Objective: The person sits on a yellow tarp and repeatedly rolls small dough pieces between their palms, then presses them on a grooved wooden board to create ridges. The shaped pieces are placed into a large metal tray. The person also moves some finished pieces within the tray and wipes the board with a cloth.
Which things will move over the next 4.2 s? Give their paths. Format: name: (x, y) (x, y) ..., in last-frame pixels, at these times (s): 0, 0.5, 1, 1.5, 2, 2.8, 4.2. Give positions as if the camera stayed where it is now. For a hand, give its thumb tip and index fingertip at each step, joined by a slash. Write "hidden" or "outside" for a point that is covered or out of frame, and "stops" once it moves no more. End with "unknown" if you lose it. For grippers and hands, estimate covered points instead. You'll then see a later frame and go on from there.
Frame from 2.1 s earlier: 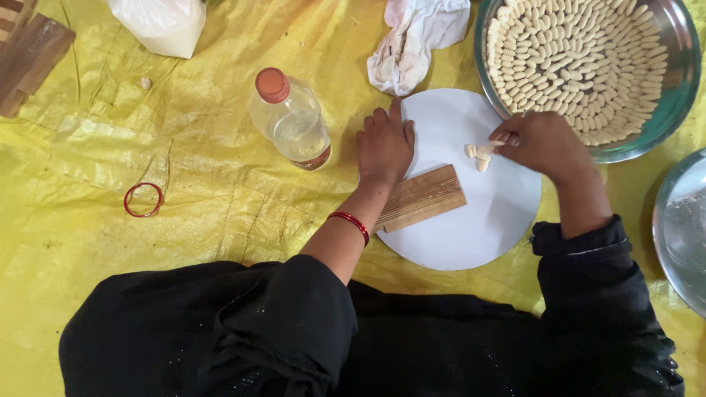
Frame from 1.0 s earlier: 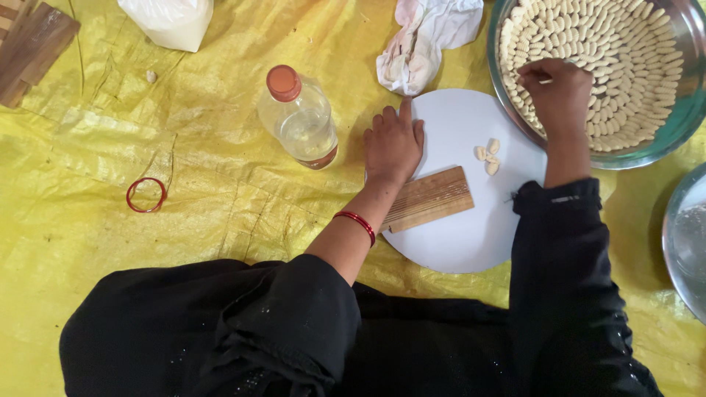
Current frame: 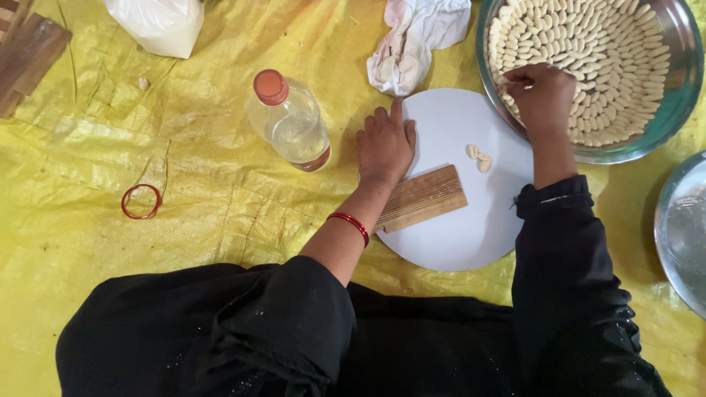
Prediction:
small ridged dough piece: (472, 151) (472, 151) (473, 150) (471, 142) (483, 123) (513, 96) hidden
small ridged dough piece: (483, 158) (483, 158) (483, 158) (483, 158) (483, 158) (483, 158) (511, 100)
right hand: (510, 87)/(511, 74) (513, 91)/(508, 85) (470, 163)/(470, 145) (479, 141)/(478, 121) (488, 122)/(492, 117) (520, 100)/(515, 93) (520, 96)/(522, 92)

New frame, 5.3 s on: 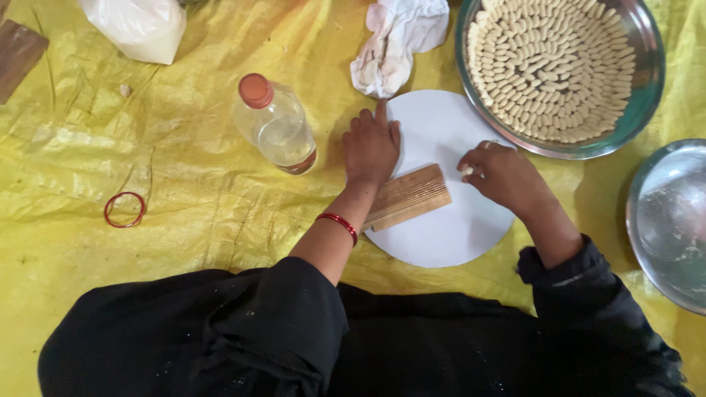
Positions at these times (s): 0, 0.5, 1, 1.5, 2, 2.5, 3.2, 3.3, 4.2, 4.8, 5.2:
small ridged dough piece: (467, 171) (511, 102) (496, 111) (498, 105) hidden hidden hidden hidden hidden hidden hidden
left hand: (396, 126)/(380, 101) (394, 125)/(379, 100) (395, 125)/(379, 101) (396, 126)/(380, 101) (396, 126)/(379, 101) (394, 126)/(378, 101) outside/(490, 377) outside outside outside outside
right hand: (467, 178)/(463, 169) (514, 104)/(513, 97) (501, 113)/(508, 108) (499, 104)/(504, 97) (502, 110)/(501, 106) (542, 99)/(538, 90) (636, 283)/(671, 297) outside (347, 292)/(352, 275) (307, 336)/(301, 315) (351, 368)/(349, 351)

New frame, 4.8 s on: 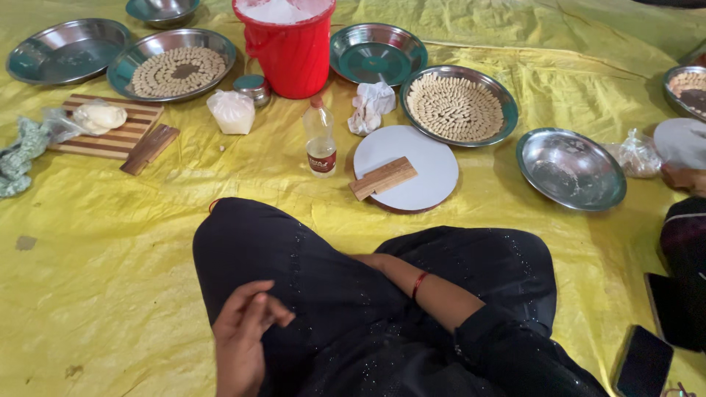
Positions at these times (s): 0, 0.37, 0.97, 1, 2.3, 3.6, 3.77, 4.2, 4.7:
white cloth: (371, 106) (371, 106) (371, 106) (371, 106) (394, 85) (387, 120) (395, 120) (399, 122) (393, 141)
left hand: (260, 298)/(271, 286) (225, 307)/(233, 298) (342, 148)/(350, 146) (349, 140)/(357, 139) (375, 143)/(381, 145) (373, 136)/(369, 128) (378, 133)/(370, 119) (383, 119)/(383, 123) (380, 119)/(383, 125)
right hand: (339, 264)/(332, 261) (375, 275)/(372, 273) (383, 237)/(379, 234) (383, 231)/(379, 229) (394, 115)/(411, 83) (406, 115)/(403, 115) (401, 121)/(396, 116) (393, 135)/(382, 129) (398, 117)/(394, 111)

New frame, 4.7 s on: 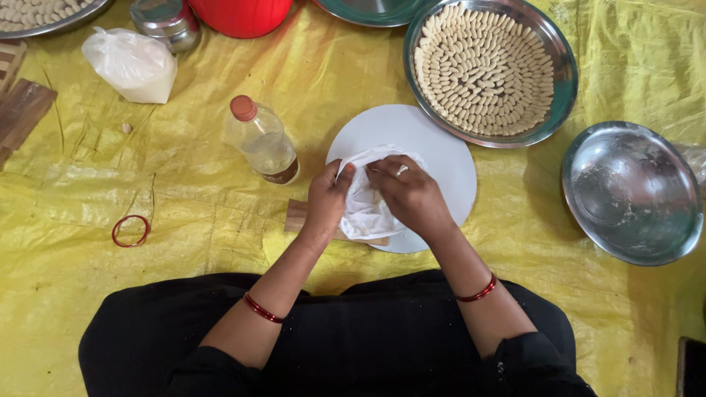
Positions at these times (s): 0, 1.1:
lump of dough: (376, 193) (378, 178)

